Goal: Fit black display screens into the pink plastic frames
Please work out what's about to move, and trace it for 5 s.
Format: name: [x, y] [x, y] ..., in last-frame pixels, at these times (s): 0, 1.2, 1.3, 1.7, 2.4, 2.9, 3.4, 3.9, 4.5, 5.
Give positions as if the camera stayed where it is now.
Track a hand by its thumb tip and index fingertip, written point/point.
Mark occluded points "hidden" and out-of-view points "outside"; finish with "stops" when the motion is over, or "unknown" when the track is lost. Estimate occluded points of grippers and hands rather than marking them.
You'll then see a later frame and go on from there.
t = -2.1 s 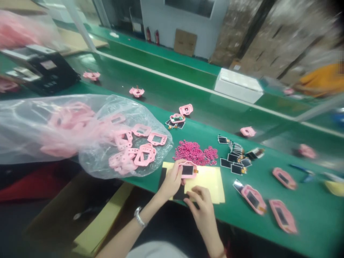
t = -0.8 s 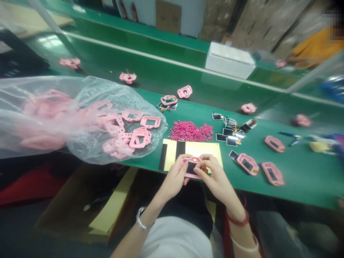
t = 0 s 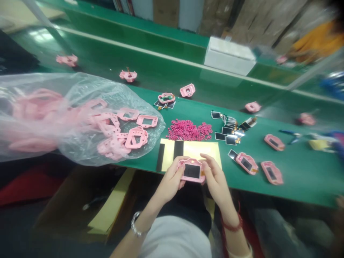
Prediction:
pink plastic frame with screen: [192, 171] [256, 161] stops
pink plastic frame: hidden [136, 132] [142, 137] [171, 160] [186, 171] [186, 172] [185, 165] [185, 170] [174, 153] [177, 164]
black display screen: [232, 154] [236, 153] [232, 154] [230, 157] [184, 165] [183, 169] [187, 163] [186, 165] [174, 151] [176, 161]
left hand: [187, 163]/[191, 161] [130, 126]/[131, 123] unknown
right hand: [200, 164]/[197, 156] [233, 156]/[233, 150] [231, 158]/[231, 152] [238, 156]/[235, 156] [195, 172]/[189, 164] [192, 175]/[186, 167] [193, 166]/[193, 155] [190, 163]/[184, 163] [186, 158]/[187, 150] [182, 150]/[184, 146]

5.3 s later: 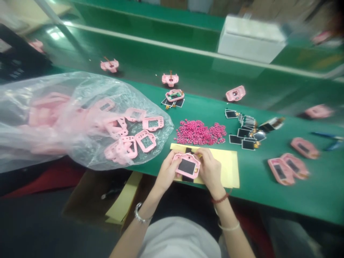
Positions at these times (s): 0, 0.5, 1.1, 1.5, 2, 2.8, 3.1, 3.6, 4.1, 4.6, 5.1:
pink plastic frame: [187, 166] [191, 165] [193, 166] [190, 165] [191, 164] [196, 163] [195, 165] [191, 163] [265, 174] hidden hidden
pink plastic frame: hidden hidden hidden hidden hidden hidden hidden hidden [144, 141] [135, 140] [190, 173]
black display screen: [187, 166] [191, 167] [193, 167] [193, 165] [191, 164] [196, 162] [196, 164] [192, 164] [264, 175] hidden hidden
black display screen: hidden hidden hidden hidden hidden hidden [250, 145] [250, 145] [250, 145] [247, 145] [242, 170]
small magenta button piece: hidden hidden hidden hidden [204, 159] [188, 175] [183, 166] [224, 169] [254, 171] hidden hidden
left hand: [183, 158]/[183, 158] [187, 157]/[190, 157] [190, 157]/[193, 157] [189, 159]/[186, 157] [180, 157]/[185, 156] [187, 169]/[186, 158] [187, 164]/[188, 153] [186, 159]/[189, 153] [139, 135]/[140, 131] [146, 135]/[147, 133] [182, 162]/[187, 160]
right hand: [195, 156]/[194, 157] [202, 167]/[201, 172] [199, 167]/[199, 171] [208, 151]/[211, 144] [209, 160]/[208, 158] [193, 175]/[193, 174] [206, 171]/[210, 158] [204, 168]/[204, 159] [275, 178]/[275, 177] [250, 151]/[244, 140] [244, 167]/[240, 157]

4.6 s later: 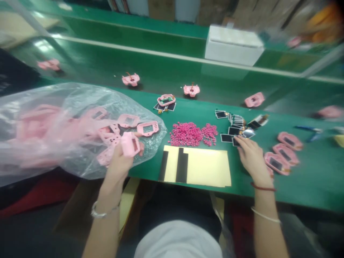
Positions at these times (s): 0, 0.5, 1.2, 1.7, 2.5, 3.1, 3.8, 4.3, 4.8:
pink plastic frame: [130, 145] [185, 173] [189, 183] [190, 189] [188, 178] [191, 183] [176, 172] [180, 173] [187, 182]
black display screen: [238, 142] [227, 163] [185, 187] [185, 195] [190, 182] [190, 184] [178, 171] [180, 172] [177, 171]
small magenta button piece: hidden hidden hidden hidden hidden hidden hidden [213, 148] [184, 173]
left hand: [141, 139]/[142, 137] [177, 163]/[182, 160] [182, 170]/[190, 169] [186, 171]/[191, 173] [188, 167]/[183, 170] [189, 177]/[183, 179] [177, 164]/[171, 167] [181, 164]/[176, 165] [181, 167]/[192, 171]
right hand: [243, 148]/[237, 139] [235, 162]/[231, 154] [199, 187]/[192, 181] [198, 190]/[192, 188] [199, 179]/[200, 162] [199, 177]/[192, 174] [204, 153]/[203, 154] [212, 151]/[213, 151] [186, 178]/[186, 178]

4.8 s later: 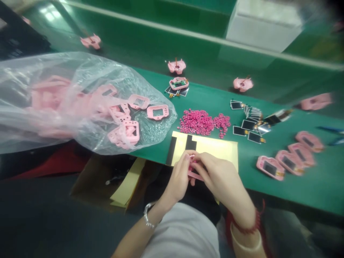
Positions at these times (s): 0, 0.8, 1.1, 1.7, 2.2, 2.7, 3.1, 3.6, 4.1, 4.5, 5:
pink plastic frame: [195, 168] [181, 155] [182, 149] [191, 160] [192, 160] [196, 160] [249, 169] [268, 173] [275, 174] stops
pink plastic frame: [157, 112] [157, 112] [157, 112] [157, 112] [157, 112] [157, 112] [158, 112] [158, 119] [160, 130] [182, 154] [194, 168]
black display screen: [188, 156] [183, 155] [183, 149] [191, 160] [192, 159] [197, 160] [248, 169] [265, 174] [268, 174] [270, 174] [272, 174]
black display screen: [255, 138] [255, 138] [255, 138] [255, 138] [255, 138] [255, 138] [255, 138] [255, 138] [255, 138] [250, 142] [210, 168]
small magenta button piece: [192, 159] hidden hidden hidden hidden hidden [236, 165] hidden hidden hidden hidden
left hand: [190, 153]/[200, 158] [175, 151]/[174, 147] [176, 144]/[177, 141] [188, 150]/[191, 149] [189, 151]/[191, 150] [191, 152]/[192, 150] [158, 122]/[162, 119] [165, 110]/[165, 112] [179, 132]/[180, 131] [195, 149]/[192, 149] [192, 156]/[192, 157]
right hand: [194, 164]/[193, 164] [207, 149]/[204, 144] [194, 148]/[193, 144] [196, 159]/[198, 165] [198, 159]/[200, 164] [209, 150]/[206, 146] [252, 167]/[254, 168] [270, 171]/[274, 176] [270, 149]/[269, 141] [255, 143]/[253, 139] [219, 172]/[210, 158]

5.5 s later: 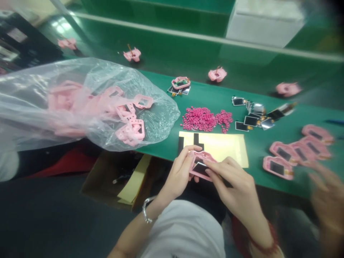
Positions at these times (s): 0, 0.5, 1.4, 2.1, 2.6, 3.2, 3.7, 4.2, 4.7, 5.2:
pink plastic frame: [202, 166] [203, 169] [200, 160] [202, 154] [202, 154] [204, 156] [203, 156] [204, 157] [205, 157] [186, 148]
black display screen: [200, 168] [202, 170] [204, 161] [204, 156] [204, 155] [208, 157] [208, 157] [209, 157] [210, 158] [190, 149]
left hand: [195, 150]/[202, 151] [197, 152]/[205, 155] [204, 150]/[203, 151] [200, 150]/[198, 147] [199, 149]/[198, 147] [199, 151]/[199, 151] [196, 152]/[198, 152] [196, 152]/[199, 152] [197, 152]/[199, 152] [190, 142]/[180, 143]
right hand: [211, 171]/[202, 162] [211, 172]/[201, 161] [207, 165]/[202, 153] [209, 151]/[201, 146] [210, 150]/[200, 147] [204, 151]/[203, 151] [200, 151]/[202, 151] [201, 152]/[204, 150] [203, 153]/[204, 152] [229, 132]/[221, 133]

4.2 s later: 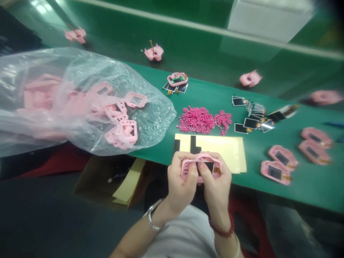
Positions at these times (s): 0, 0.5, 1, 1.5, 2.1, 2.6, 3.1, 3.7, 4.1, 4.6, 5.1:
pink plastic frame: [201, 168] [202, 168] [182, 156] [188, 155] [199, 152] [201, 153] [203, 157] [205, 161] [205, 161] [179, 140] [191, 142]
black display screen: [206, 168] [207, 169] [186, 156] [190, 155] [200, 149] [203, 152] [205, 156] [208, 158] [207, 159] [180, 139] [192, 143]
small magenta button piece: hidden hidden hidden [222, 134] [194, 156] [192, 159] [197, 163] [200, 168] [196, 164] hidden hidden
left hand: [193, 161]/[195, 161] [193, 161]/[195, 162] [187, 148]/[176, 148] [184, 146]/[184, 146] [189, 148]/[194, 140] [190, 156]/[193, 143] [193, 161]/[197, 147] [198, 159]/[204, 150] [200, 163]/[204, 151] [175, 137]/[177, 132] [186, 136]/[189, 136]
right hand: [198, 161]/[201, 157] [199, 161]/[202, 159] [228, 138]/[220, 137] [220, 133]/[222, 135] [199, 160]/[194, 158] [200, 169]/[193, 159] [201, 167]/[201, 173] [203, 170]/[202, 176] [200, 167]/[200, 172] [210, 153]/[209, 149] [221, 154]/[220, 153]

